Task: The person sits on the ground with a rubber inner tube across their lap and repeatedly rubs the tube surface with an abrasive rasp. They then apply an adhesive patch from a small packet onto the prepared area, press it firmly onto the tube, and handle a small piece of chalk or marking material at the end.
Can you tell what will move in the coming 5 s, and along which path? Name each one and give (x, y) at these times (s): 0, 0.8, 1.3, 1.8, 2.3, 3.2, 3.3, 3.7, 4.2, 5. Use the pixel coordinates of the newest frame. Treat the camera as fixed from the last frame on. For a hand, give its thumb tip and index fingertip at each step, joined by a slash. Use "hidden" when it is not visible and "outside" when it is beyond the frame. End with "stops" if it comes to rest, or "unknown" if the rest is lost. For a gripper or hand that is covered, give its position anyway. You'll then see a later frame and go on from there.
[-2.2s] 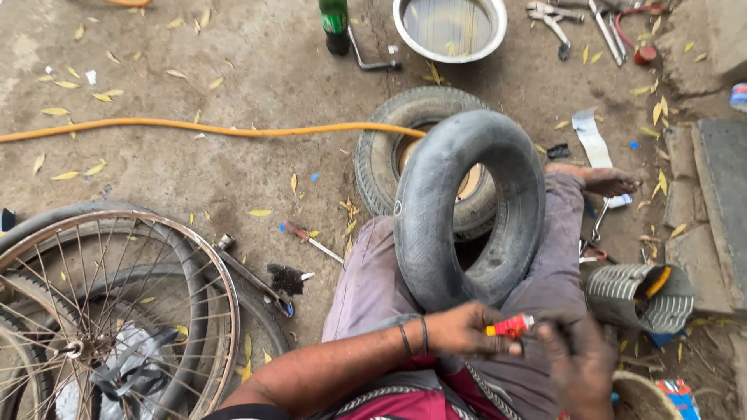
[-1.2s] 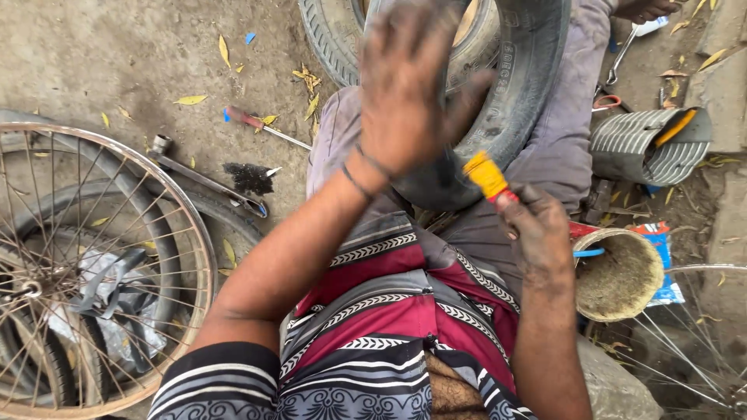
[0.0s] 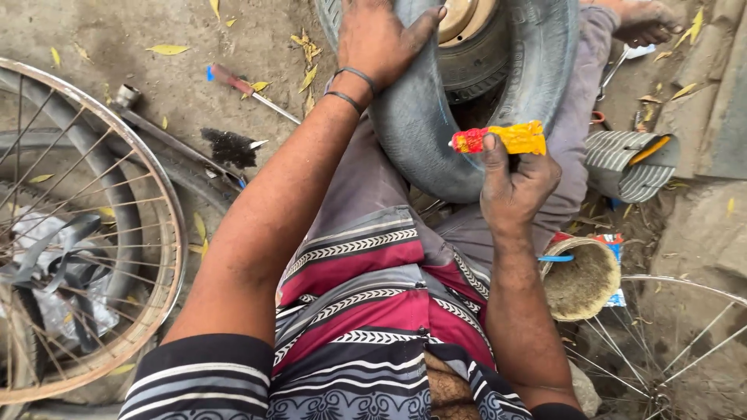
grey rubber inner tube: (438, 146) (430, 141) (425, 139) (422, 143) (421, 141) (422, 136) (423, 135) (423, 140) stops
red and yellow glue tube: (500, 140) (526, 113) (477, 23) (472, 21) (465, 18) stops
left hand: (439, 12)/outside (454, 34)/outside (452, 40)/(444, 10) (447, 35)/(435, 7) (442, 33)/(434, 5) stops
right hand: (491, 136)/(495, 135) (527, 106)/(521, 111) (451, 99)/(463, 102) (439, 128)/(442, 120) (432, 129)/(447, 116) (435, 129)/(440, 123) (438, 150)/(434, 124) (425, 138)/(446, 122) (429, 119)/(437, 123) (432, 129)/(435, 128)

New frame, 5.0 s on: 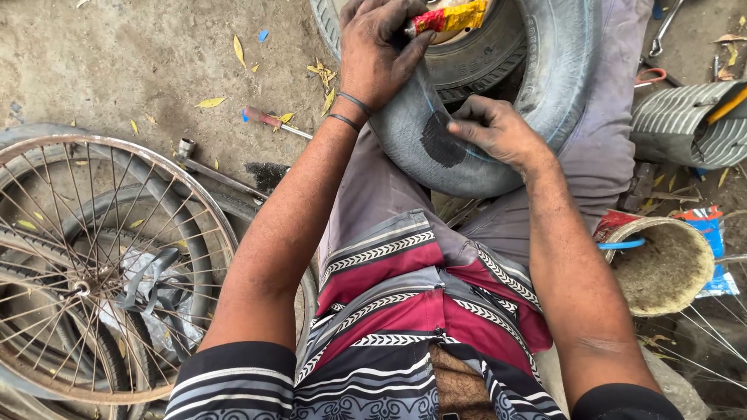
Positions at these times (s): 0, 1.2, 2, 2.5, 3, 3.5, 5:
grey rubber inner tube: (434, 142) (429, 126) (421, 116) (410, 103) (410, 103) (410, 103) (427, 123)
red and yellow glue tube: (448, 19) (478, 13) (524, 56) (535, 174) (534, 239) (540, 239) (666, 264)
left hand: (427, 36)/(419, 13) (418, 34)/(410, 31) (423, 42)/(419, 33) (532, 162)/(530, 140) (539, 210)/(533, 206) (534, 227)/(530, 209) (353, 97)/(415, 42)
right hand: (445, 128)/(453, 126) (490, 65)/(511, 35) (517, 79)/(541, 70) (561, 129)/(573, 103) (590, 227)/(602, 213) (577, 204)/(568, 200) (641, 270)/(659, 278)

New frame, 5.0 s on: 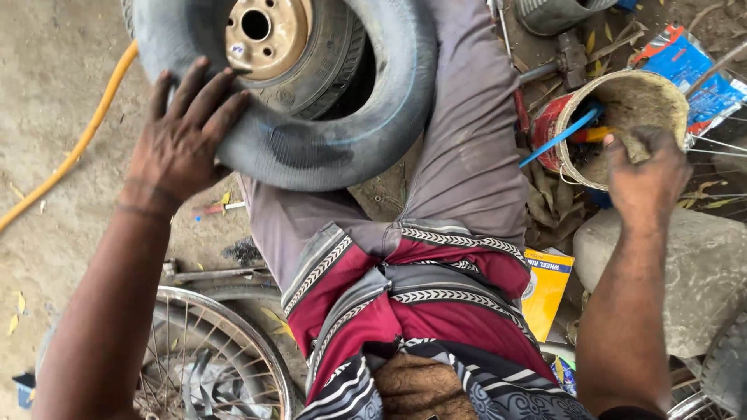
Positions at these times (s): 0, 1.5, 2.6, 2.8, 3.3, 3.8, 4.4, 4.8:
grey rubber inner tube: (298, 146) outside (340, 27) (329, 32) (322, 39) (322, 31) (322, 40) (310, 46)
left hand: (232, 163)/(241, 92) (251, 72)/outside (347, 147)/(290, 101) (331, 148)/(288, 100) (323, 154)/(285, 102) (325, 155)/(290, 106) (319, 162)/(287, 109) (314, 164)/(280, 113)
right hand: (610, 142)/(634, 138) (443, 44)/(447, 34) (405, 70)/(403, 64) (399, 78)/(396, 72) (380, 95)/(381, 66) (389, 81)/(382, 68) (390, 82)/(383, 80) (379, 88)/(378, 85)

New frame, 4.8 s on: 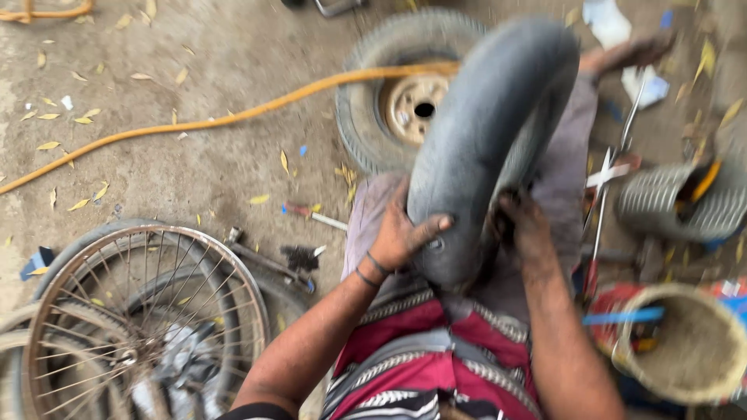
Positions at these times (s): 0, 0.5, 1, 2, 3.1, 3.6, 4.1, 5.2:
grey rubber inner tube: (481, 146) (451, 173) (451, 165) (492, 146) (492, 145) (491, 148) (491, 151) (493, 145)
left hand: (449, 223)/(433, 175) (434, 226)/(414, 173) (433, 226)/(416, 176) (454, 223)/(440, 175) (454, 222)/(442, 173) (457, 221)/(441, 171) (460, 217)/(441, 171) (463, 218)/(442, 167)
right hand: (500, 197)/(499, 196) (492, 197)/(488, 200) (495, 205)/(492, 198) (508, 202)/(502, 188) (513, 193)/(507, 187) (513, 191)/(509, 186) (515, 192)/(510, 176) (516, 198)/(517, 176)

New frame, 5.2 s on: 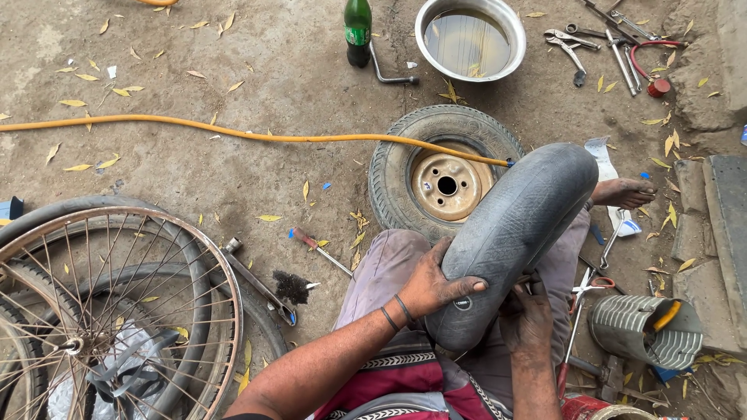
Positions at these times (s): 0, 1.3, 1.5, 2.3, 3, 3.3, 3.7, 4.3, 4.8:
grey rubber inner tube: (511, 233) (530, 286) (557, 284) (548, 284) (543, 284) (545, 282) (541, 283) (544, 284) (554, 288)
left hand: (481, 290)/(463, 240) (447, 319)/(468, 261) (454, 312)/(473, 254) (457, 309)/(466, 255) (448, 308)/(463, 260) (444, 306)/(464, 262) (442, 302)/(463, 261) (438, 297)/(461, 271) (445, 299)/(469, 269)
right hand: (518, 285)/(521, 267) (583, 363)/(607, 354) (527, 342)/(543, 331) outside outside outside outside outside outside

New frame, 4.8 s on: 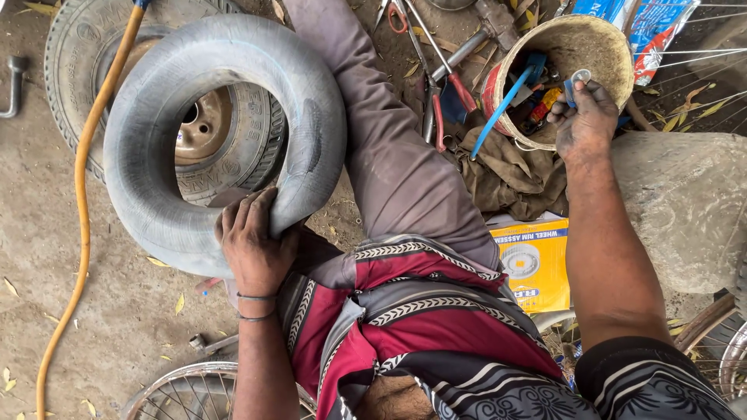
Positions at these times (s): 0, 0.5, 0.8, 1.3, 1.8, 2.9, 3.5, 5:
grey rubber inner tube: (306, 140) (293, 140) (301, 143) (261, 241) stops
small round blue and silver repair patch: (580, 79) (581, 71) (575, 72) (411, 223) (387, 219) (396, 219) (402, 219) (401, 224)
left hand: (296, 226)/(273, 187) (294, 219)/(266, 186) (304, 221)/(271, 187) (411, 234)/(408, 226) (385, 226)/(389, 225) (382, 223)/(392, 225) (383, 222)/(394, 222) (397, 231)/(394, 230)
right hand: (580, 81)/(580, 83) (579, 73)/(575, 78) (581, 73)/(578, 69) (420, 222)/(424, 222) (463, 163)/(465, 165) (402, 229)/(396, 211) (405, 222)/(407, 214) (414, 224)/(412, 217)

